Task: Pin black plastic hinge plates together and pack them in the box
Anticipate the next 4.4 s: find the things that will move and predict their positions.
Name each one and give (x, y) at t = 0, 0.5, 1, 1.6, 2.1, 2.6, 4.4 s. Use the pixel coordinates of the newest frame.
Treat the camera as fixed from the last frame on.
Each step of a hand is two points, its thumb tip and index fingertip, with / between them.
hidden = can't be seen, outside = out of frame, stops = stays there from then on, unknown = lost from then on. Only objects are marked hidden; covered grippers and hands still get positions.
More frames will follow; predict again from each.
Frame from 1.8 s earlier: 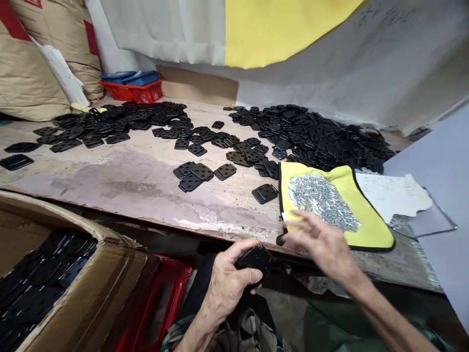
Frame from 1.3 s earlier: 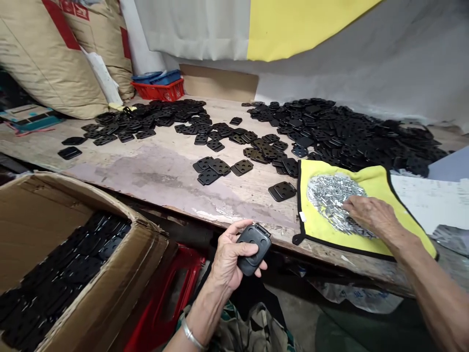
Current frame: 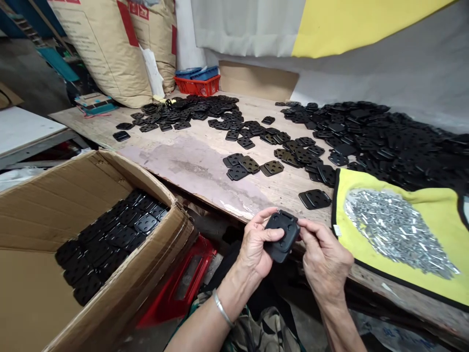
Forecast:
black plastic hinge: (281, 235) (305, 220) (278, 227) (264, 233) (259, 231) (260, 231) (57, 285)
small metal pin: (298, 225) (301, 229) (303, 232) (279, 218) (274, 218) (274, 217) hidden
left hand: (286, 233)/(275, 210) (312, 217)/(301, 200) (286, 227)/(271, 203) (272, 233)/(257, 210) (268, 232)/(251, 209) (269, 234)/(252, 211) (47, 274)/(14, 284)
right hand: (300, 226)/(294, 224) (317, 222)/(308, 220) (306, 226)/(304, 227) (282, 218)/(288, 218) (276, 217)/(283, 217) (276, 219)/(283, 218) (46, 275)/(62, 257)

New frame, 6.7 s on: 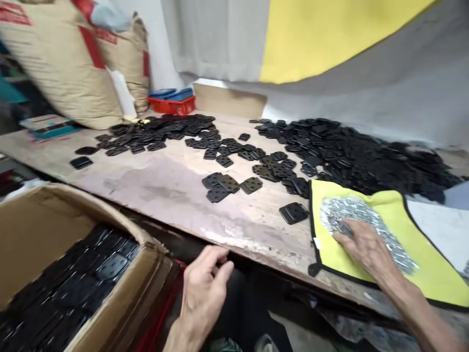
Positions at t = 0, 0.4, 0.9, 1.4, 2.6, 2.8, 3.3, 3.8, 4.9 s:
black plastic hinge: (294, 212) (294, 213) (298, 221) (287, 244) (273, 266) (274, 266) (271, 267) (283, 298) (264, 286)
left hand: (227, 262)/(231, 257) (279, 212)/(279, 208) (310, 229)/(296, 218) (302, 238)/(290, 234) (270, 277)/(280, 274) (267, 275)/(276, 272) (263, 280)/(267, 274) (288, 312)/(295, 313) (276, 282)/(260, 254)
right hand: (339, 231)/(341, 223) (294, 215)/(300, 210) (368, 231)/(366, 233) unknown

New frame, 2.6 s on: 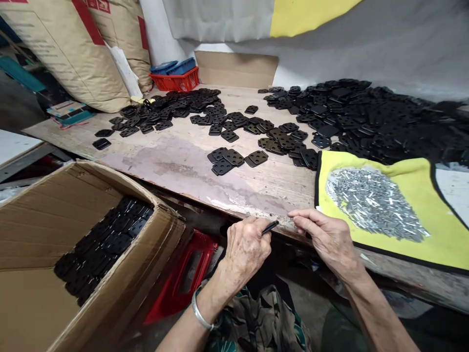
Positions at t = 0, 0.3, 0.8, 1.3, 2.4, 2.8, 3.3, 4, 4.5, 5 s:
black plastic hinge: (270, 227) (270, 227) (268, 228) (277, 251) (259, 240) (270, 220) (260, 243) (246, 253) (242, 251) (229, 247)
small metal pin: hidden hidden hidden hidden hidden (283, 207) (284, 232) (256, 239) (251, 240) hidden
left hand: (264, 233)/(274, 231) (262, 232)/(271, 230) (258, 236)/(263, 232) (278, 259)/(284, 261) (265, 233)/(255, 215) (272, 217)/(260, 204) (260, 233)/(260, 219) (244, 244)/(246, 231) (238, 251)/(234, 228) (224, 242)/(218, 225)
right hand: (295, 217)/(289, 219) (283, 221)/(278, 215) (280, 223)/(270, 222) (300, 242)/(292, 254) (390, 200)/(389, 208) (283, 208)/(288, 215) (289, 235)/(292, 242) (260, 241)/(259, 243) (253, 241)/(253, 247) (238, 243)/(244, 237)

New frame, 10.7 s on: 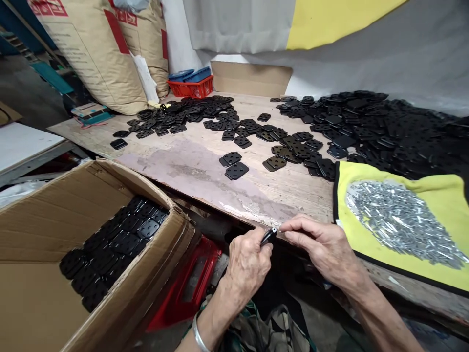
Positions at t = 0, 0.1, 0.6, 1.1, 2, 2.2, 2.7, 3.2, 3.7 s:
black plastic hinge plate: (268, 237) (269, 239) (268, 239) (272, 243) (279, 251) (271, 248) (253, 251) (248, 252) (248, 252)
left hand: (267, 246)/(273, 246) (263, 247)/(271, 241) (253, 249)/(262, 249) (265, 245)/(271, 233) (294, 254)/(273, 215) (285, 247)/(267, 214) (256, 247)/(256, 221) (247, 241)/(254, 228) (246, 240)/(252, 228)
right hand: (286, 232)/(280, 234) (282, 231)/(277, 231) (278, 232)/(280, 230) (279, 250)/(262, 237) (418, 215)/(417, 224) (361, 220)/(363, 222) (269, 239)/(270, 238) (262, 233)/(267, 230) (262, 235)/(265, 236)

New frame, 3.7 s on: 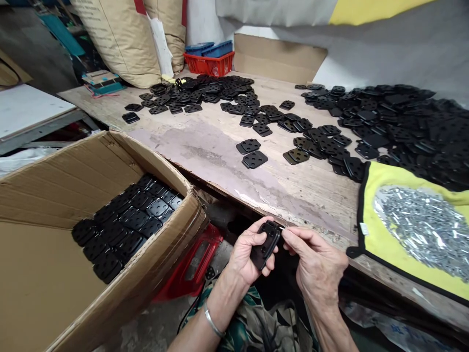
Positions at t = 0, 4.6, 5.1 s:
black plastic hinge plate: (248, 146) hidden (295, 243)

